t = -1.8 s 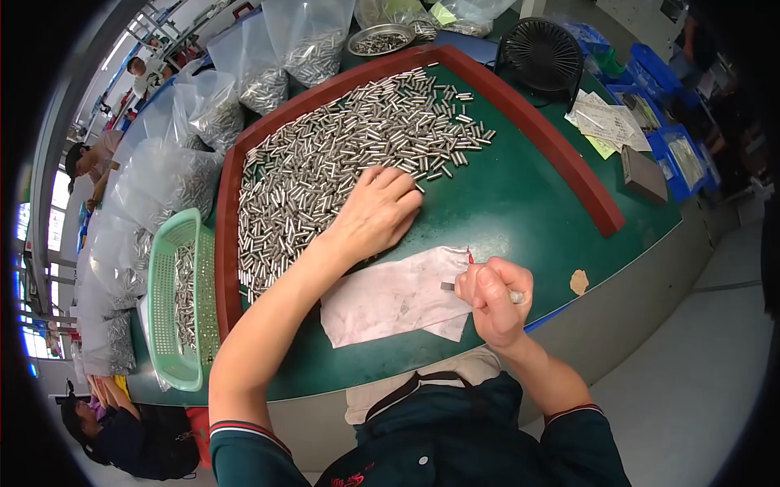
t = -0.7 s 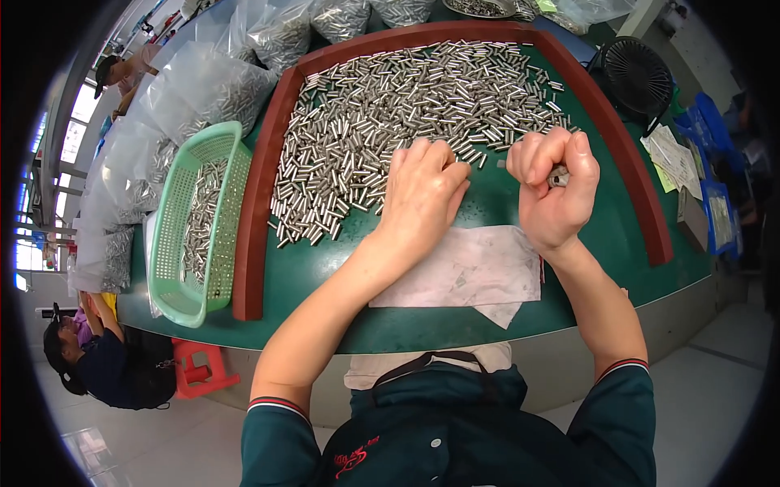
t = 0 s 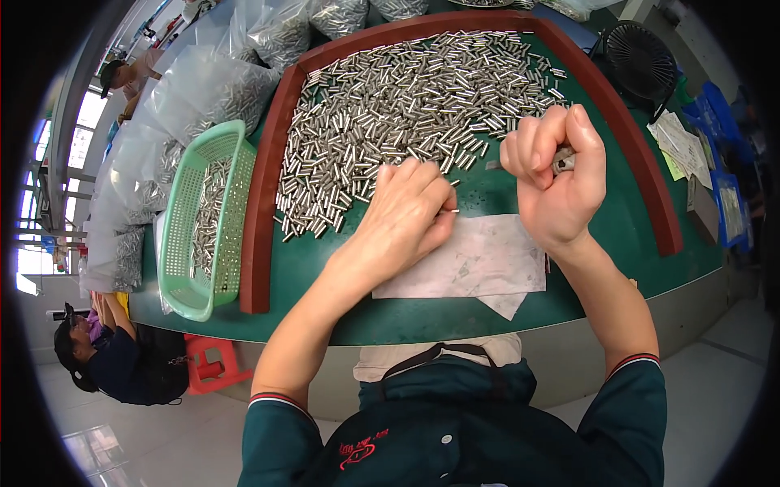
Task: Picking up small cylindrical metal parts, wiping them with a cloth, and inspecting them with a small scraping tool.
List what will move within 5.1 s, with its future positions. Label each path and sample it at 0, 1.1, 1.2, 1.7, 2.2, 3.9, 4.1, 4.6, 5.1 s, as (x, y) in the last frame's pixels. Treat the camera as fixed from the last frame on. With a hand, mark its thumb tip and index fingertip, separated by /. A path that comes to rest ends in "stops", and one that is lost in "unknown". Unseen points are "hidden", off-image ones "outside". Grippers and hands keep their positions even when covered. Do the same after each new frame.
small metal scraping tool: (531, 162) (483, 222) (483, 222) (482, 222) (479, 223) (482, 217) (483, 215) (485, 216) (476, 224)
small cylindrical metal pin: (451, 211) (440, 239) (439, 239) (441, 239) (442, 239) (406, 211) hidden hidden hidden
small cylindrical metal pin: hidden hidden hidden hidden hidden hidden hidden (400, 210) (431, 243)
left hand: (442, 217)/(440, 209) (429, 242)/(428, 239) (427, 243)/(426, 239) (428, 243)/(427, 239) (431, 242)/(430, 238) (393, 199)/(415, 201) (385, 195)/(390, 206) (392, 221)/(385, 221) (423, 250)/(416, 244)
right hand: (573, 109)/(547, 166) (510, 162)/(507, 224) unknown

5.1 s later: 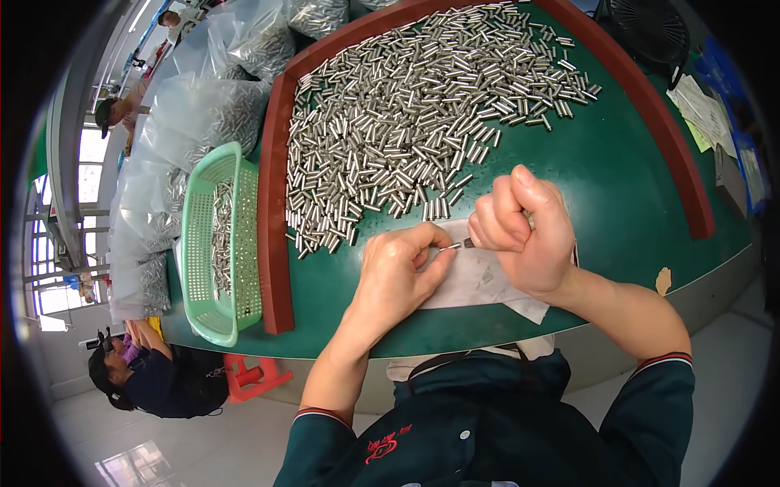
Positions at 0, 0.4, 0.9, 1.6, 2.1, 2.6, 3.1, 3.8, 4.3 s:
small cylindrical metal pin: (451, 247) (454, 248) (453, 249) (427, 228) (392, 217) hidden hidden hidden hidden
small cylindrical metal pin: hidden hidden hidden hidden hidden hidden (437, 229) (447, 245) (448, 246)
left hand: (442, 255)/(435, 250) (441, 254)/(436, 252) (444, 254)/(435, 255) (425, 231)/(426, 224) (374, 200)/(397, 208) (396, 216)/(385, 205) (420, 235)/(419, 227) (437, 251)/(429, 249) (438, 250)/(429, 250)

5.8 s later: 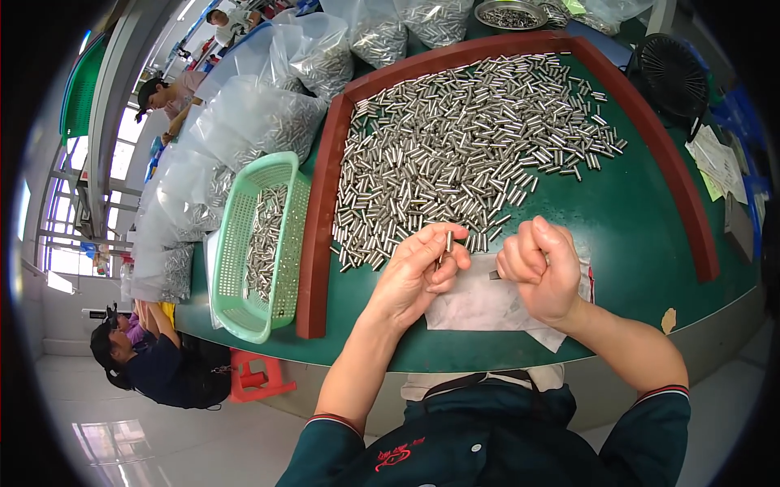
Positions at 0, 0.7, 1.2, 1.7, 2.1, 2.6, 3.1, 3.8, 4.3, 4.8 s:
small cylindrical metal pin: hidden (446, 236) (480, 274) (480, 275) (480, 276) (468, 255) (452, 239) hidden hidden hidden
small cylindrical metal pin: hidden hidden hidden hidden hidden hidden hidden (441, 232) (481, 277) (480, 278)
left hand: (439, 234)/(459, 235) (436, 245)/(431, 241) (462, 276)/(462, 273) (464, 279)/(464, 276) (466, 280)/(465, 277) (457, 260)/(458, 257) (443, 243)/(455, 232) (432, 241)/(428, 239) (467, 280)/(464, 278) (465, 281)/(463, 280)

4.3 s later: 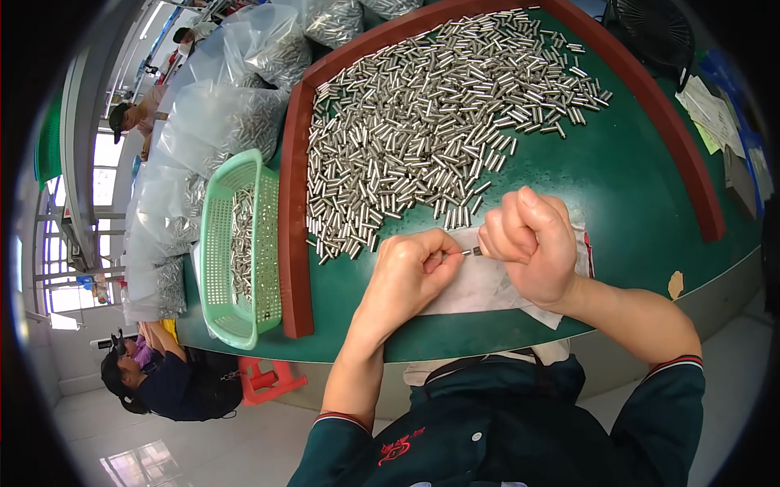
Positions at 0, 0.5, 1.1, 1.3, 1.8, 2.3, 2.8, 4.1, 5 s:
small metal scraping tool: (503, 243) (501, 246) (497, 248) (498, 243) (514, 195) (513, 198) (511, 208) (492, 233) (506, 224)
small cylindrical metal pin: (467, 253) (466, 254) (467, 252) (467, 250) (412, 213) (391, 226) hidden hidden hidden
small cylindrical metal pin: hidden hidden hidden hidden hidden hidden (441, 220) (461, 246) (432, 220)
left hand: (452, 258)/(448, 256) (450, 259)/(447, 258) (453, 258)/(448, 257) (452, 253)/(448, 253) (401, 215)/(415, 211) (419, 218)/(419, 225) (435, 231)/(428, 225) (449, 253)/(446, 249) (420, 227)/(427, 216)

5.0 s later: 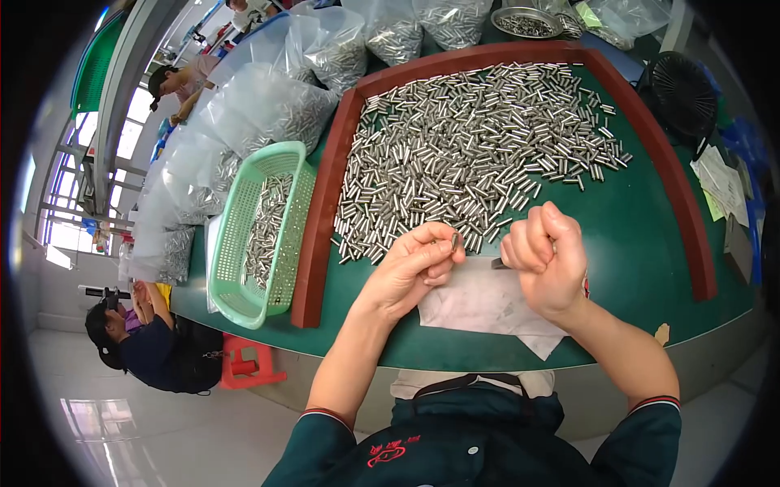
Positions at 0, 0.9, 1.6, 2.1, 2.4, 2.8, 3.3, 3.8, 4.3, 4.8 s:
small metal scraping tool: (522, 254) (521, 255) (520, 257) (514, 259) (510, 260) (510, 262) (503, 266) (519, 261) stops
small cylindrical metal pin: hidden hidden (472, 273) (474, 272) (474, 271) (475, 272) (473, 273) (452, 246) (443, 236) (430, 253)
left hand: (445, 245)/(452, 237) (433, 227)/(435, 241) (455, 277)/(451, 273) (459, 277)/(457, 273) (461, 276)/(457, 272) (462, 277)/(458, 273) (461, 276)/(457, 275) (441, 250)/(445, 244) (434, 235)/(451, 231) (430, 232)/(451, 230)

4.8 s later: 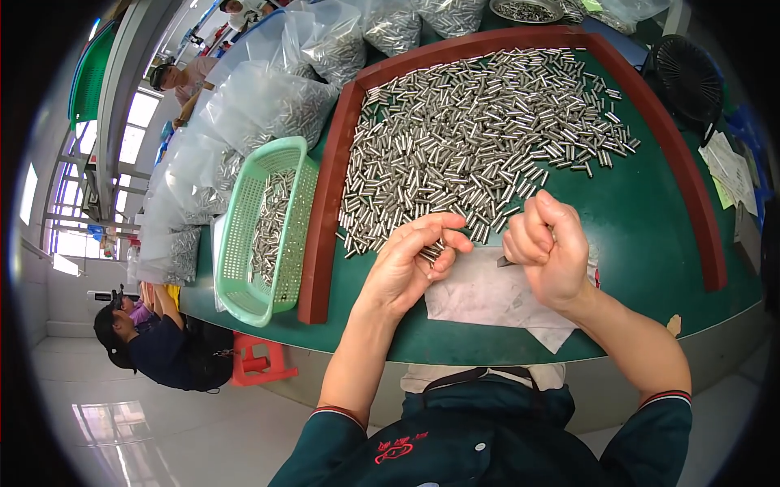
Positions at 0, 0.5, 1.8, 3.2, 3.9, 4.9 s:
small cylindrical metal pin: hidden hidden (484, 266) (441, 223) (431, 230) hidden
left hand: (434, 226)/(456, 223) (426, 213)/(434, 224) (474, 269)/(465, 266) (433, 222)/(448, 214) (419, 204)/(433, 215) (448, 241)/(444, 237)

